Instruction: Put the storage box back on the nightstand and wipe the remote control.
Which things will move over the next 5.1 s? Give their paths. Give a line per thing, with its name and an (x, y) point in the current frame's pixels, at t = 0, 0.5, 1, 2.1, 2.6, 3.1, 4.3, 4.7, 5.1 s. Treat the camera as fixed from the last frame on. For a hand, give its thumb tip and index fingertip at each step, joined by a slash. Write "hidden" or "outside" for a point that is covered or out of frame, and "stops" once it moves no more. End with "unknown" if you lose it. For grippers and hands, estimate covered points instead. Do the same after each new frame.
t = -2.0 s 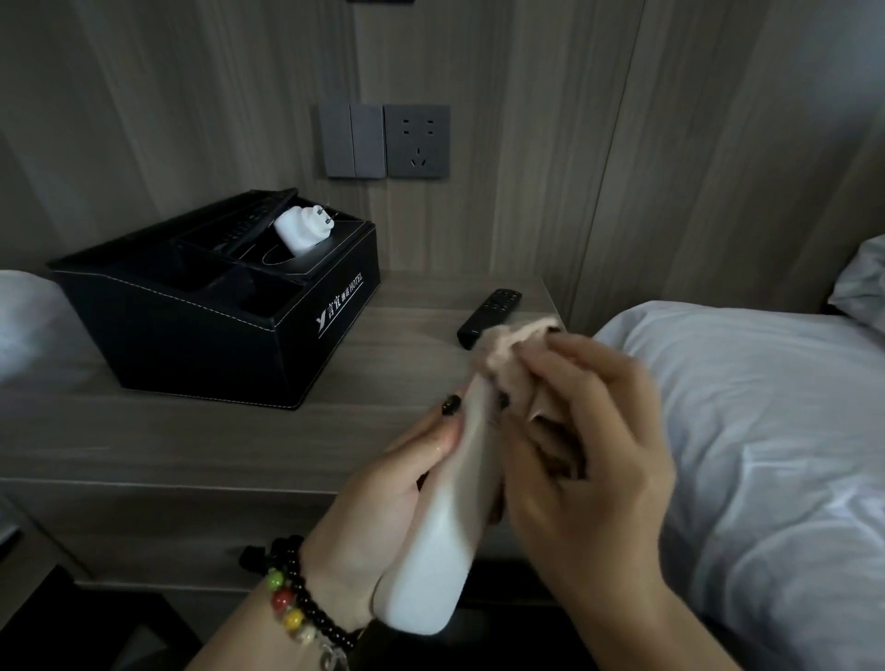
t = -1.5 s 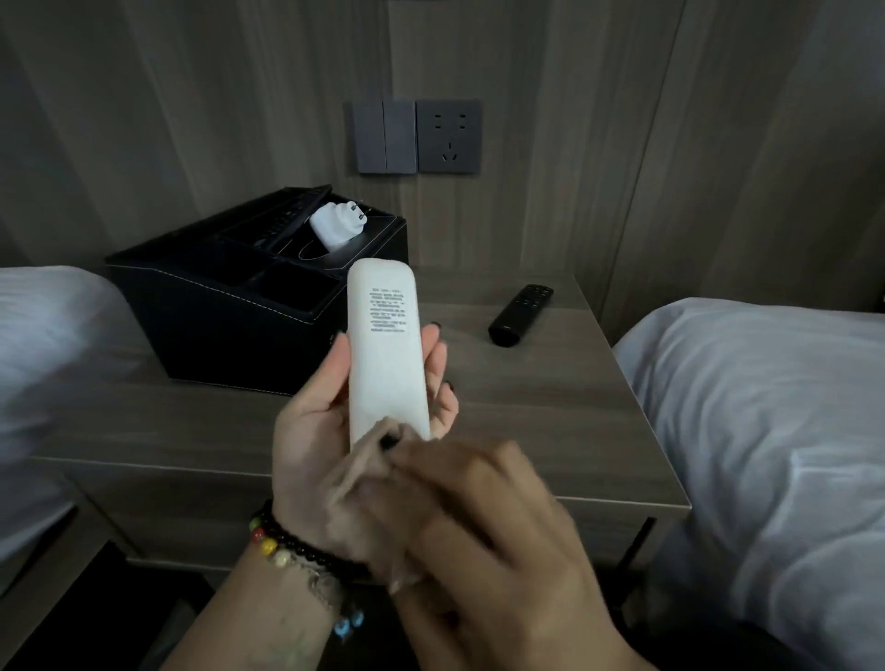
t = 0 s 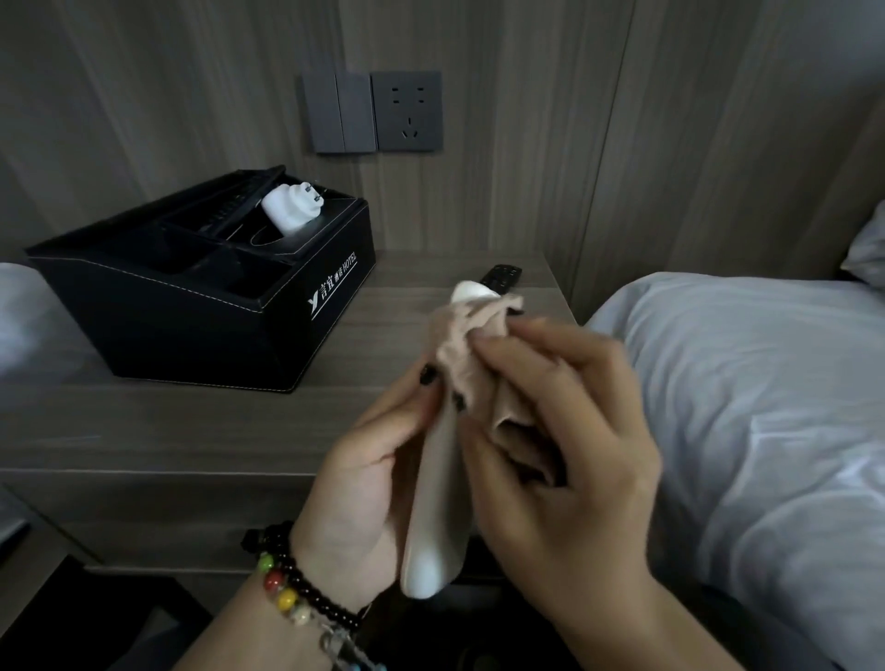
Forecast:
white remote control: (442, 450) (394, 413) (361, 388) (438, 416) (337, 353) (330, 317) (425, 316) (441, 278) (431, 282)
beige cleaning cloth: (487, 374) (415, 436) (335, 507) (537, 407) (460, 480) (475, 501) (635, 354) (634, 355) (622, 362)

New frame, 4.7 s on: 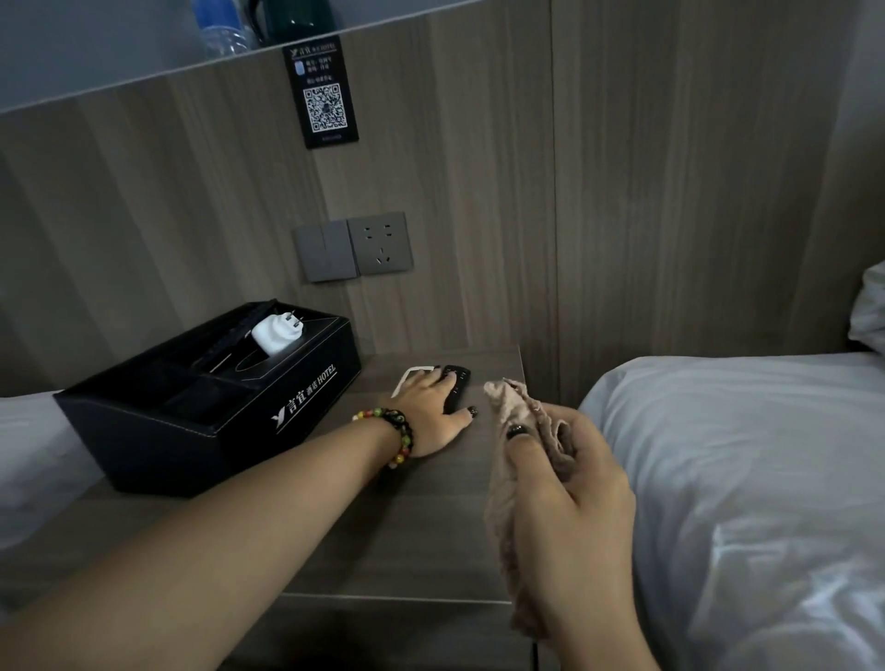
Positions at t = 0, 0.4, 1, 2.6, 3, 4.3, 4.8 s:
white remote control: (408, 383) (399, 387) (401, 387) (396, 404) stops
beige cleaning cloth: (514, 470) (503, 478) (492, 481) (409, 477) (402, 526) hidden (321, 541)
short black remote control: (454, 389) (446, 384) (443, 395) (433, 399) stops
long black remote control: (238, 338) (238, 338) (238, 338) (194, 277) (262, 459) hidden (309, 453)
left hand: (471, 407)/(449, 365) (461, 407)/(435, 371) (469, 425)/(454, 382) (191, 290)/(206, 291) (252, 468)/(287, 426) unknown
right hand: (513, 424)/(510, 422) (502, 433)/(497, 429) (491, 440)/(482, 439) (397, 482)/(387, 480) (394, 499)/(374, 481) unknown

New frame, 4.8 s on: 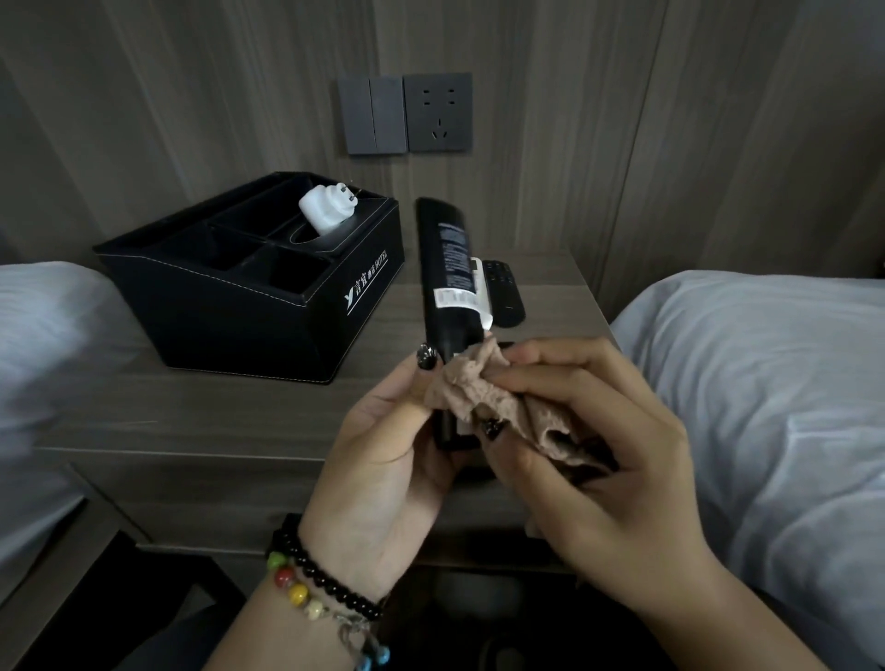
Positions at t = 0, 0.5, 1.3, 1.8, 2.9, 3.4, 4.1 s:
beige cleaning cloth: (498, 404) (620, 382) (667, 432) (578, 416) (416, 464) (568, 357) (602, 347)
long black remote control: (454, 321) (535, 408) (503, 432) (508, 452) (386, 387) (526, 435) (485, 443)
left hand: (450, 377)/(470, 349) (528, 460)/(537, 417) (482, 501)/(486, 396) (529, 452)/(563, 416) (385, 338)/(452, 317) (519, 401)/(594, 411) (530, 444)/(533, 388)
right hand: (503, 424)/(491, 380) (625, 329)/(635, 311) (644, 351)/(606, 339) (589, 355)/(575, 326) (431, 489)/(421, 424) (581, 378)/(582, 331) (604, 357)/(595, 320)

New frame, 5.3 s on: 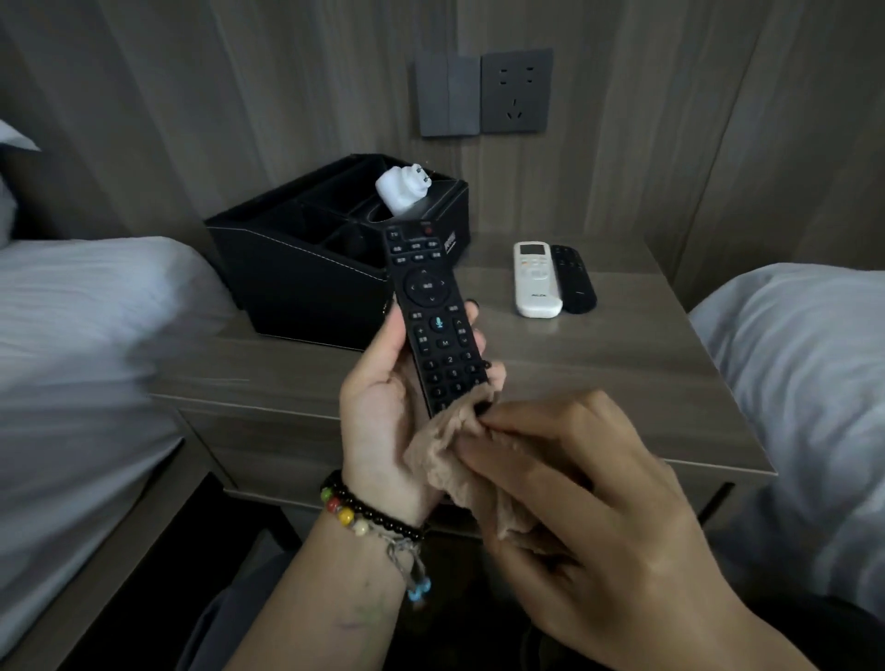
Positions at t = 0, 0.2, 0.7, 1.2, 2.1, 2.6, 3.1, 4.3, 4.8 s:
beige cleaning cloth: (459, 463) (490, 432) (461, 452) (586, 384) (608, 318) (541, 251) (569, 302) (529, 336) (589, 292)
long black remote control: (440, 332) (423, 339) (421, 340) (528, 381) (551, 391) (516, 251) (514, 269) (477, 298) (510, 325)
left hand: (420, 297)/(469, 301) (401, 303)/(453, 300) (394, 300)/(445, 293) (513, 341)/(550, 322) (544, 348)/(589, 315) (513, 213)/(544, 212) (492, 238)/(533, 240) (481, 231)/(518, 229) (500, 244)/(569, 253)
right hand: (490, 470)/(472, 421) (507, 450)/(496, 403) (487, 473)/(474, 427) (597, 389)/(590, 353) (618, 324)/(615, 290) (541, 271)/(545, 234) (564, 293)/(566, 270) (527, 342)/(522, 302) (599, 292)/(588, 263)

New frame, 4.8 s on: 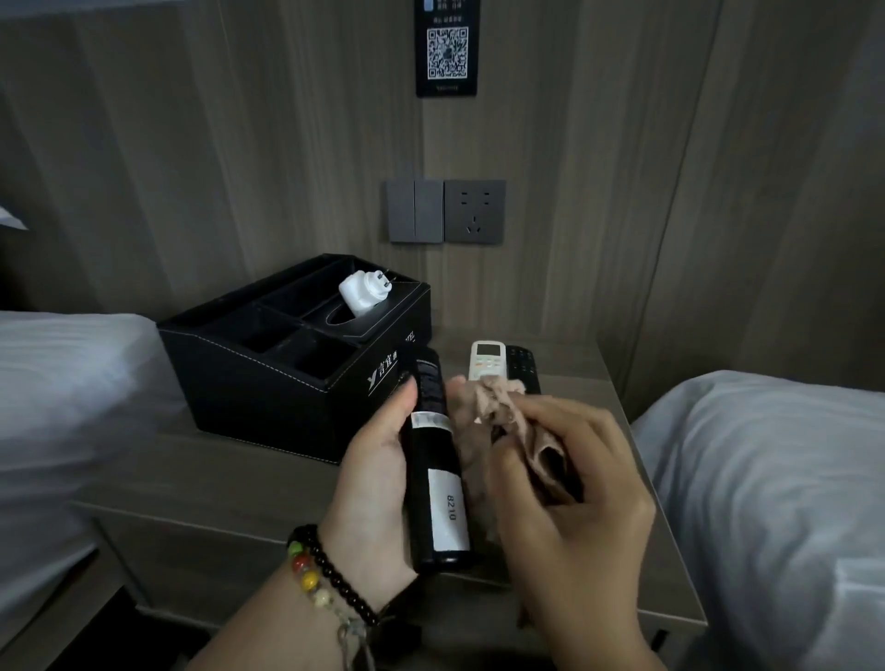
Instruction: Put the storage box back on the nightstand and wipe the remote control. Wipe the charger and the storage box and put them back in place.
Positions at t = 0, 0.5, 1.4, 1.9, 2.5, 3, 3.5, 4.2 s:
white remote control: (487, 368) (487, 368) (500, 363) (497, 343) (488, 359) stops
beige cleaning cloth: (505, 429) (584, 487) (625, 480) (597, 482) (581, 485) (527, 486) (537, 488) (522, 476)
long black remote control: (433, 454) (441, 339) (456, 357) (461, 341) (454, 354) stops
white plug-in device with clear bottle: (364, 291) (364, 291) (364, 291) (364, 291) (367, 289) (370, 288) (356, 227) (427, 440)
left hand: (430, 370)/(499, 377) (449, 355)/(425, 348) (531, 381)/(503, 349) (523, 357)/(513, 342) (430, 268)/(432, 215) (369, 307)/(369, 289) (378, 248)/(348, 204) (473, 495)/(440, 419)
right hand: (513, 430)/(505, 399) (583, 422)/(565, 418) (621, 409)/(594, 392) (592, 408)/(576, 400) (573, 415)/(550, 405) (511, 437)/(503, 431) (518, 438)/(509, 431) (515, 430)/(510, 408)

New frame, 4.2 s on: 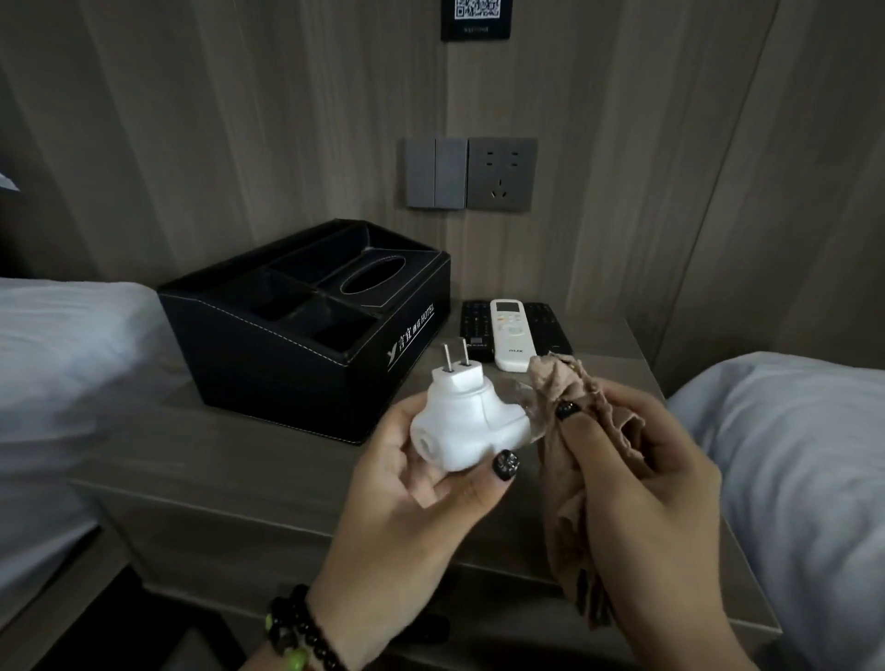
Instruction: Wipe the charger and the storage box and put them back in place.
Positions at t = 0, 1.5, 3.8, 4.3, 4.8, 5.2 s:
beige cleaning cloth: (574, 463) (515, 446) hidden (588, 436) (551, 451) (548, 436)
white plug-in device with clear bottle: (467, 422) (432, 426) hidden (503, 457) (462, 450) (475, 467)
left hand: (523, 486)/(478, 398) (475, 405)/(488, 398) unknown
right hand: (565, 412)/(561, 386) (514, 464)/(503, 417) unknown

